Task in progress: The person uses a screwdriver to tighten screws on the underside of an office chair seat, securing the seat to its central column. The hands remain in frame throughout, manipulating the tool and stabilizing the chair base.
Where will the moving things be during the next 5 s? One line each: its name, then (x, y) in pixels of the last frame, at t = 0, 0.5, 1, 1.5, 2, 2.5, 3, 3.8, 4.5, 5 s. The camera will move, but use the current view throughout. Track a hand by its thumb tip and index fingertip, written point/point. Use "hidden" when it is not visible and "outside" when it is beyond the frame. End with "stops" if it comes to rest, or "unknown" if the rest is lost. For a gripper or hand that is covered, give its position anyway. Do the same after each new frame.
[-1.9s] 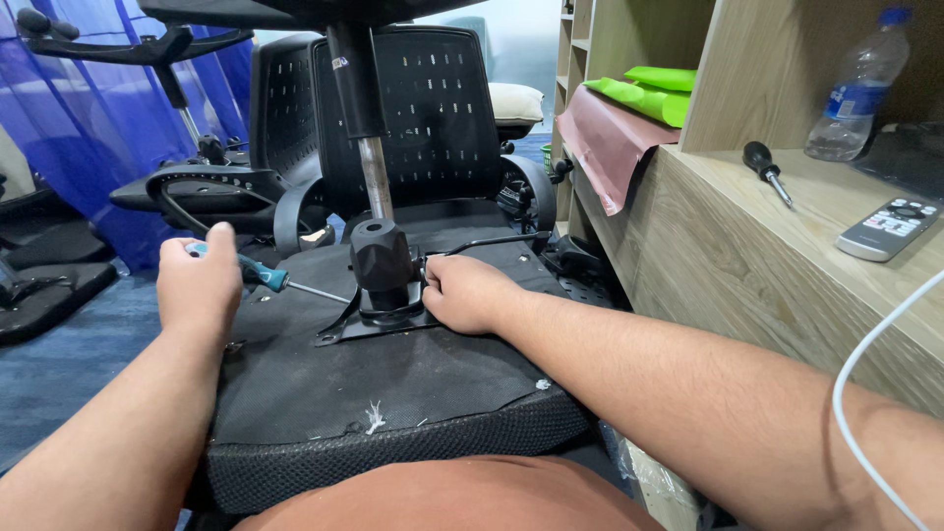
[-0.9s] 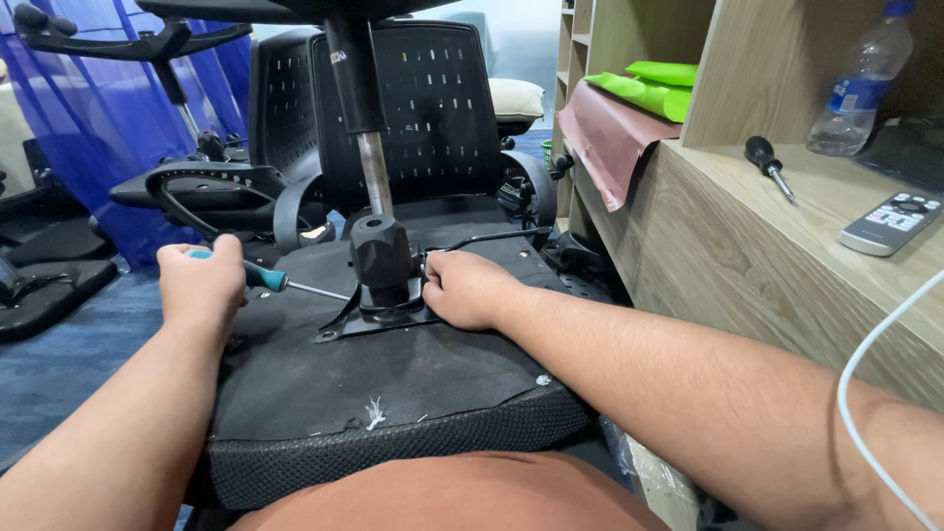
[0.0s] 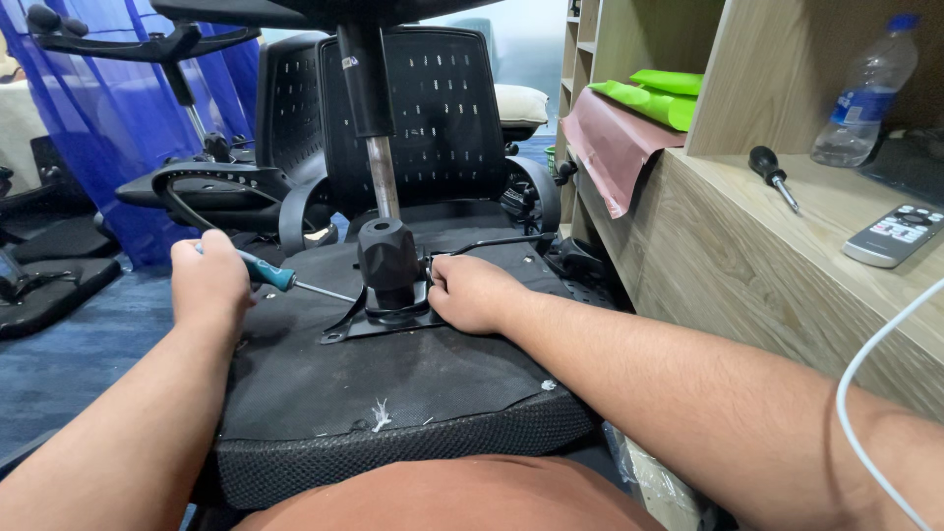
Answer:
left hand: (218, 231)/(213, 245) (239, 232)/(219, 252) (237, 231)/(208, 248) (232, 243)/(224, 264) (230, 239)/(208, 248) (227, 238)/(206, 248) (238, 243)/(209, 251) (244, 242)/(212, 245) (217, 223)/(222, 235) (227, 235)/(212, 246)

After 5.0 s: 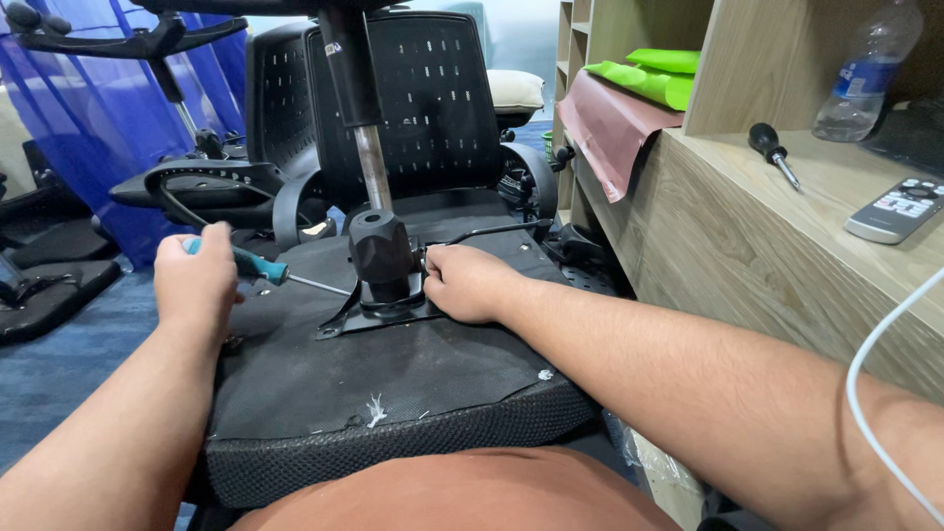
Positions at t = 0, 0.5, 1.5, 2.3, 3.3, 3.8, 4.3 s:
left hand: (221, 229)/(206, 242) (221, 221)/(219, 243) (245, 243)/(201, 247) (232, 227)/(204, 235) (200, 226)/(212, 241) (216, 230)/(213, 239) (224, 227)/(215, 243)

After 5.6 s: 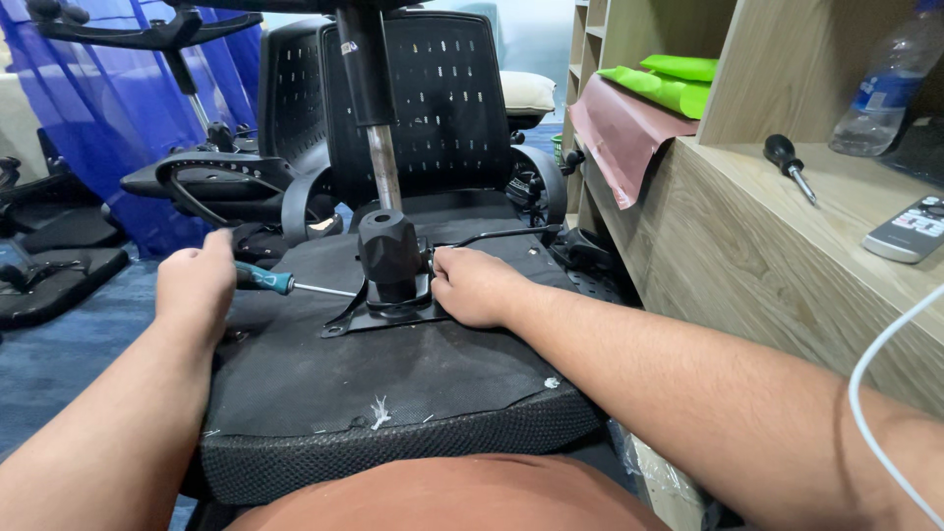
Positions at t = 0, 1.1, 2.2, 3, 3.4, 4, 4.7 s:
left hand: (225, 239)/(226, 262) (237, 235)/(217, 251) (217, 247)/(198, 245) (225, 243)/(193, 243) (213, 243)/(201, 252) (222, 244)/(210, 261) (211, 241)/(218, 260)

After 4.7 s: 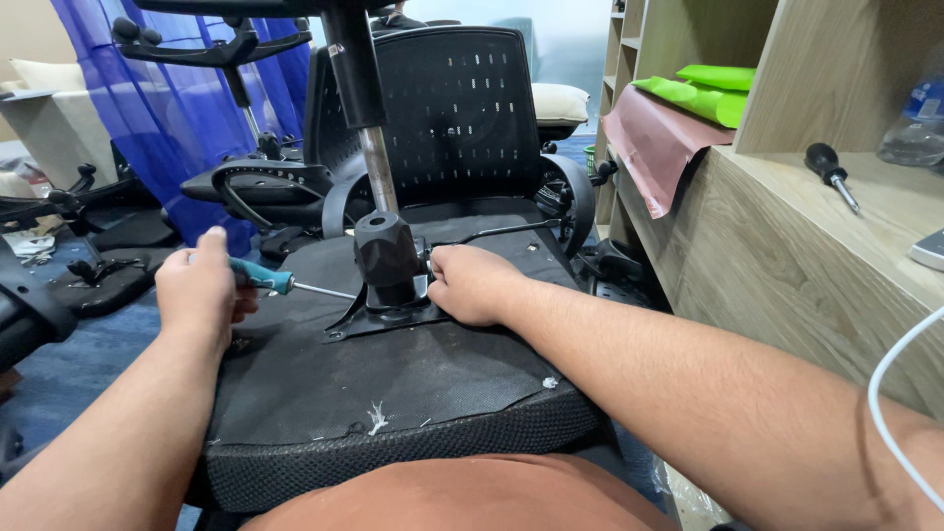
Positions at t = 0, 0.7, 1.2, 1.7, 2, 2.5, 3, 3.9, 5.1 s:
left hand: (221, 239)/(228, 258) (227, 245)/(216, 244) (203, 247)/(215, 240) (226, 242)/(226, 250) (224, 249)/(238, 261) (226, 247)/(227, 249) (223, 247)/(238, 261) (221, 246)/(236, 264) (241, 252)/(233, 267)

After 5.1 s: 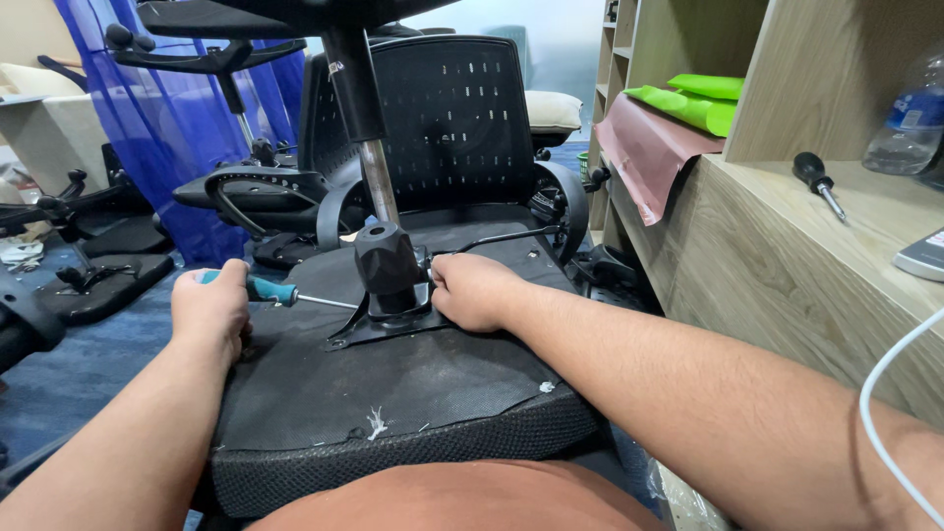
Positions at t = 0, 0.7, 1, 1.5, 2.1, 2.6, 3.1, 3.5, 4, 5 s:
left hand: (240, 259)/(232, 274) (234, 262)/(226, 269) (251, 259)/(226, 264) (255, 258)/(228, 264) (240, 254)/(228, 260) (232, 251)/(239, 268) (214, 260)/(237, 270) (231, 251)/(229, 261) (251, 260)/(236, 267) (250, 250)/(248, 276)

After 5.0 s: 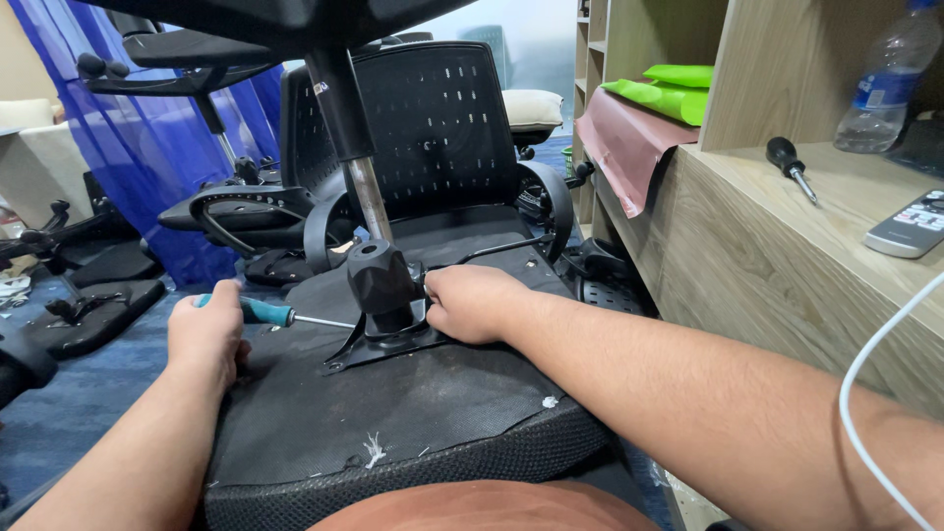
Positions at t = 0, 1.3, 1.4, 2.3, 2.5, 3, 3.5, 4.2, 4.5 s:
left hand: (237, 280)/(236, 305) (249, 287)/(221, 295) (246, 285)/(217, 293) (229, 286)/(243, 300) (223, 285)/(239, 298) (231, 291)/(249, 306) (234, 285)/(242, 303) stops

